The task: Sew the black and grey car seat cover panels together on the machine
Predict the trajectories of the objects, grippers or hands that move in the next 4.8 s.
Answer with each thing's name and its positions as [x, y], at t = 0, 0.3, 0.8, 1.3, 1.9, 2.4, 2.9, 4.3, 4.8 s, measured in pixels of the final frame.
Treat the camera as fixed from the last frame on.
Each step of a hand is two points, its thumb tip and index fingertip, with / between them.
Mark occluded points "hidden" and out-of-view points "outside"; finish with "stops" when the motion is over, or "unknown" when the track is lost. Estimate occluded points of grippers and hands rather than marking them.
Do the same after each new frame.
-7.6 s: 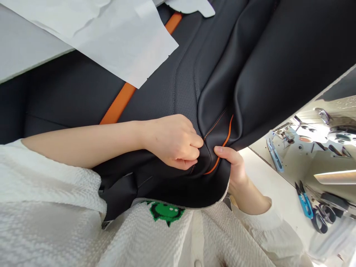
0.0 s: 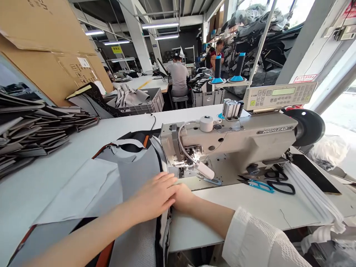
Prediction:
black and grey car seat cover: [120, 197] [115, 206] [117, 203] [124, 201] [138, 206] [136, 204] [133, 199] [164, 191] [163, 191]
left hand: [170, 197]/[176, 190] [149, 199]/[157, 191] [152, 199]/[159, 192] [158, 195]/[165, 186] [179, 183]/[183, 177] [179, 181]/[182, 177] [176, 185]/[180, 180] [177, 175]/[180, 170] [177, 177]/[180, 175]
right hand: [167, 198]/[168, 199] [167, 201]/[164, 200] [160, 203]/[161, 207] [167, 200]/[167, 205] [189, 187]/[186, 188] [190, 186]/[186, 188] [188, 191]/[184, 191] unknown

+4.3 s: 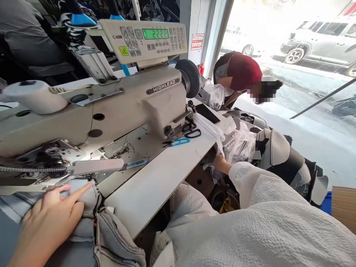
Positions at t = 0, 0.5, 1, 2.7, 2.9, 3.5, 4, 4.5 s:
black and grey car seat cover: [61, 234] [51, 239] outside outside outside outside outside outside
white striped fabric tape: hidden hidden [227, 176] hidden [133, 214] [130, 226] [132, 222] [128, 223]
left hand: [75, 198]/[85, 185] [73, 201]/[87, 191] [103, 204]/[115, 187] [112, 196]/[97, 203] [103, 202]/[95, 209] [79, 206]/[63, 218] [87, 204]/[92, 195] [88, 205]/[94, 201]

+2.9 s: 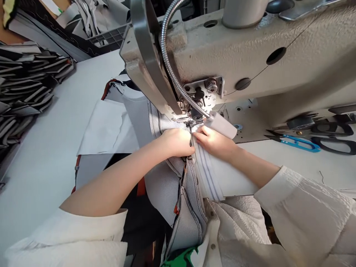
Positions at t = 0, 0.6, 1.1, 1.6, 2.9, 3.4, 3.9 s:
black and grey car seat cover: [139, 152] [142, 162] [138, 155] [135, 156] [132, 142] [129, 157] [128, 154]
white striped fabric tape: [208, 174] [201, 180] [206, 180] [203, 178] [204, 175] [211, 176] [211, 179]
left hand: [193, 147]/[185, 147] [182, 140]/[172, 142] [184, 141]/[186, 135] [185, 143]/[186, 141] [178, 137]/[183, 140] [185, 144]/[187, 146] [186, 148]/[186, 151]
right hand: [198, 140]/[193, 136] [189, 157]/[188, 133] [193, 151]/[190, 136] [197, 142]/[190, 134] [195, 140]/[197, 140] [202, 139]/[199, 140] [196, 143]/[189, 139]

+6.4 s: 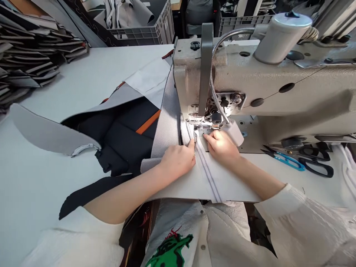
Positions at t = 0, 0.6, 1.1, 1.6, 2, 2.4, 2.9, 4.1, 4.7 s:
black and grey car seat cover: [139, 130] [138, 128] [141, 124] [140, 124] [137, 129] [136, 133] [138, 131] [137, 119] [136, 121]
white striped fabric tape: [208, 174] [204, 176] [204, 176] [206, 180] [207, 184] [207, 199] [213, 184] [201, 180] [203, 177]
left hand: [191, 156]/[191, 141] [191, 149]/[190, 132] [191, 145]/[193, 140] [181, 163]/[180, 148] [163, 188]/[164, 196] [179, 190]/[188, 188] [188, 169]/[191, 149] [187, 153]/[191, 136] [191, 147]/[192, 133]
right hand: [208, 142]/[203, 140] [199, 140]/[193, 134] [199, 140]/[195, 134] [197, 151]/[191, 138] [191, 152]/[189, 151] [181, 157]/[184, 162] [201, 164]/[211, 170] [197, 142]/[194, 136] [201, 141]/[195, 132]

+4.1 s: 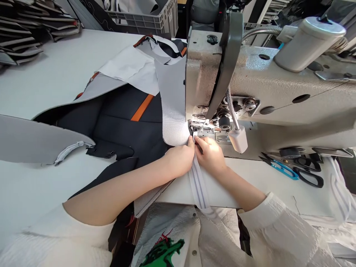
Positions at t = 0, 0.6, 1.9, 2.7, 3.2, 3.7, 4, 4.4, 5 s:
black and grey car seat cover: [133, 115] [133, 116] [132, 116] [127, 121] [131, 109] [130, 102] [131, 97] [130, 94] [130, 95]
white striped fabric tape: [199, 185] [200, 182] [198, 178] [202, 181] [201, 184] [204, 190] [209, 185] [211, 182] [211, 182]
left hand: [186, 156]/[190, 137] [190, 150]/[191, 134] [187, 169]/[188, 169] [187, 180]/[192, 159] [186, 166]/[192, 147] [188, 154]/[191, 144] [188, 143]/[191, 137] [187, 141]/[189, 140] [189, 140]/[191, 138]
right hand: [197, 144]/[194, 138] [200, 143]/[194, 134] [211, 199]/[213, 204] [204, 153]/[198, 145] [200, 145]/[198, 140] [198, 152]/[193, 143] [201, 149]/[194, 138] [216, 155]/[208, 148] [301, 184]/[293, 167]

